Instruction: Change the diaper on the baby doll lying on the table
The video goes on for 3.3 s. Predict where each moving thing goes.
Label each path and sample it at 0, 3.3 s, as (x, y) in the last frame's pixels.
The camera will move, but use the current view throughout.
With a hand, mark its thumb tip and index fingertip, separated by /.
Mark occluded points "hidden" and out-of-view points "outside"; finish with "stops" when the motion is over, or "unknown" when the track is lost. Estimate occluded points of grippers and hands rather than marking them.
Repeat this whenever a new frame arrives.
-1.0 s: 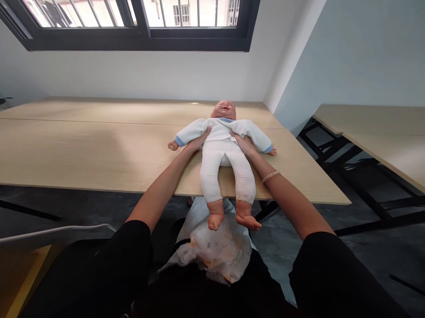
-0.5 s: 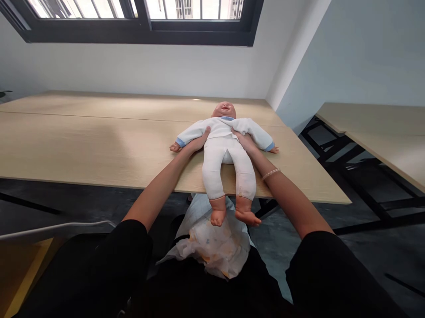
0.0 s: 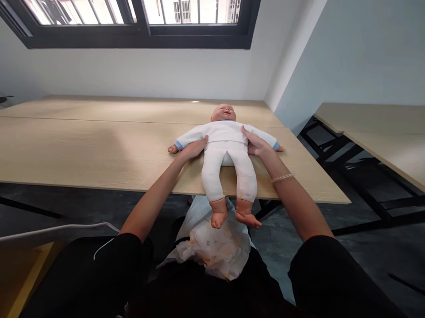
baby doll in white outfit: (226, 142) (235, 138)

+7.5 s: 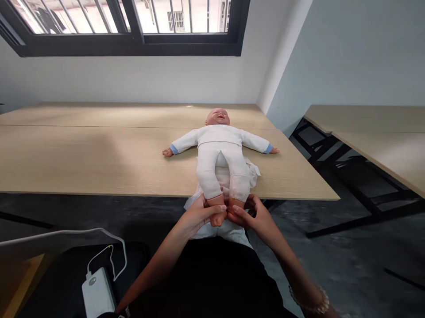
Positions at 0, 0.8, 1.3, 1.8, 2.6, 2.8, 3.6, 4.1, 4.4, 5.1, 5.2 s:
white disposable diaper: (224, 184) (220, 193) (218, 165) (223, 163) (227, 161) (227, 162) stops
left hand: (230, 207)/(225, 194) (199, 202)/(197, 198) (205, 195)/(207, 200) (210, 191)/(203, 199) (244, 153)/(241, 153) (241, 147)/(239, 148) (242, 154)/(251, 151) (242, 156)/(245, 157) (242, 156)/(241, 159) stops
right hand: (234, 206)/(239, 199) (239, 227)/(220, 206) (223, 152)/(218, 155) unknown

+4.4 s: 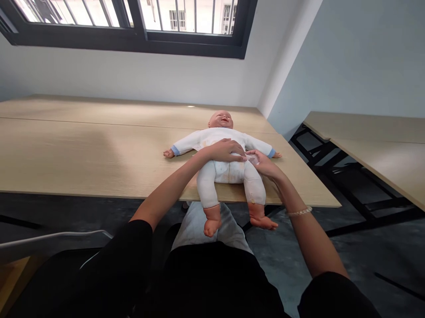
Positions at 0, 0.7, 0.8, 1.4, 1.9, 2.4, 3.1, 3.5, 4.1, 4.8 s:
left hand: (247, 160)/(245, 163) (247, 161)/(245, 162) (247, 160)/(245, 162) (245, 161)/(254, 154) (250, 149)/(239, 153) (247, 150)/(238, 154) (244, 151)/(236, 153) (243, 150)/(237, 153) (246, 149)/(242, 149) (245, 147)/(238, 150)
right hand: (243, 164)/(245, 155) (263, 169)/(265, 167) (267, 166)/(268, 167) (254, 141)/(254, 141) (245, 147)/(249, 144) (246, 147)/(255, 147) (251, 147)/(258, 147) (244, 144)/(247, 142) (258, 142)/(259, 141) (245, 141)/(252, 137)

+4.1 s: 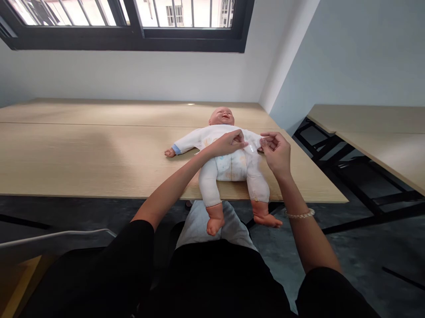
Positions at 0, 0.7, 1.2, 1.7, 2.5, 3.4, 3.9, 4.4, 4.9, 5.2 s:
left hand: (247, 146)/(243, 146) (246, 144)/(240, 148) (244, 149)/(240, 154) (233, 142)/(240, 142) (202, 151)/(204, 154) (215, 170)/(218, 164) (216, 171)/(220, 162) unknown
right hand: (259, 139)/(261, 138) (246, 138)/(254, 133) (252, 131)/(257, 138) (231, 143)/(233, 148) (229, 159)/(225, 149) (237, 159)/(231, 152) stops

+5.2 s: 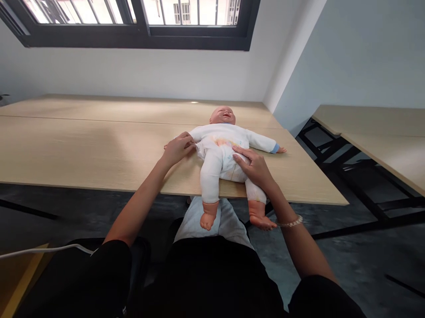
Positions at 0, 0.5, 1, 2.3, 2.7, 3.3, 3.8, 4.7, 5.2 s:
white disposable diaper: (227, 161) (227, 161) (227, 165) (227, 166) (227, 166) (227, 165) (228, 169) stops
left hand: (193, 145)/(193, 148) (189, 145)/(192, 149) (190, 143)/(194, 148) (194, 143)/(193, 147) (194, 143)/(193, 148) (192, 144)/(196, 146) (203, 141)/(196, 141) unknown
right hand: (234, 156)/(230, 149) (231, 143)/(227, 143) (194, 144)/(193, 144) (196, 143)/(196, 143) (200, 142)/(199, 145) (202, 135)/(198, 135) (202, 145)/(199, 141) (200, 144)/(194, 142) (198, 144)/(196, 149)

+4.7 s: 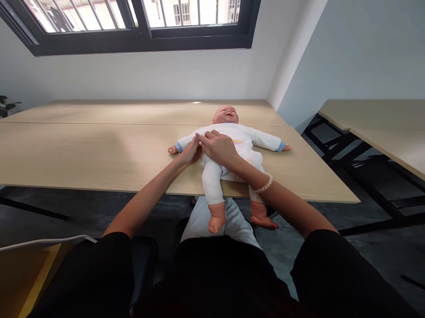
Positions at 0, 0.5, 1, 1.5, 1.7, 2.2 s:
white disposable diaper: (232, 170) (232, 170) (232, 168) (232, 166) (233, 166) (237, 161)
right hand: (204, 144)/(199, 142) (202, 144)/(201, 149) (219, 136)/(220, 140) (228, 143)/(231, 148) (227, 143)/(232, 146) (241, 137)/(240, 133)

